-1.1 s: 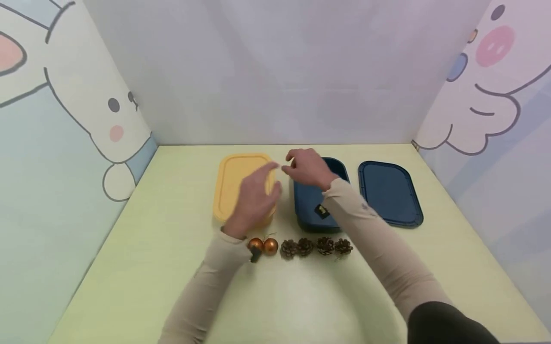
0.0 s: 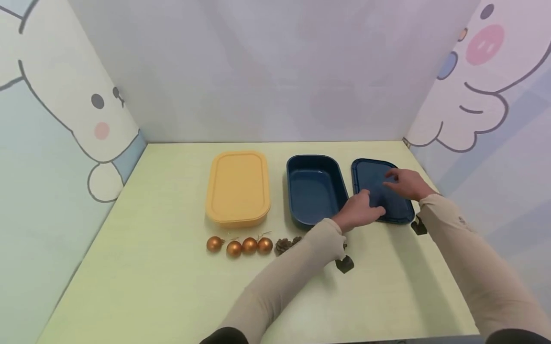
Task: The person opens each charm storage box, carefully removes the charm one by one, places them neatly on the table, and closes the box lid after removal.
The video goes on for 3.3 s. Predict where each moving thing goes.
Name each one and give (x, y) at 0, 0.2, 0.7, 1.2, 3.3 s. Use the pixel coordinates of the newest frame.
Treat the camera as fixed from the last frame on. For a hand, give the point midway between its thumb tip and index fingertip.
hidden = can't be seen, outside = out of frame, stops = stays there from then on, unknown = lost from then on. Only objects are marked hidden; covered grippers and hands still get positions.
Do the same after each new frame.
dark blue box lid: (381, 190) (381, 190) (383, 189) (384, 189) (419, 157)
left hand: (382, 201) (382, 198) (386, 208) (386, 206) (403, 172)
right hand: (389, 181) (394, 187) (403, 196) (408, 198) (459, 146)

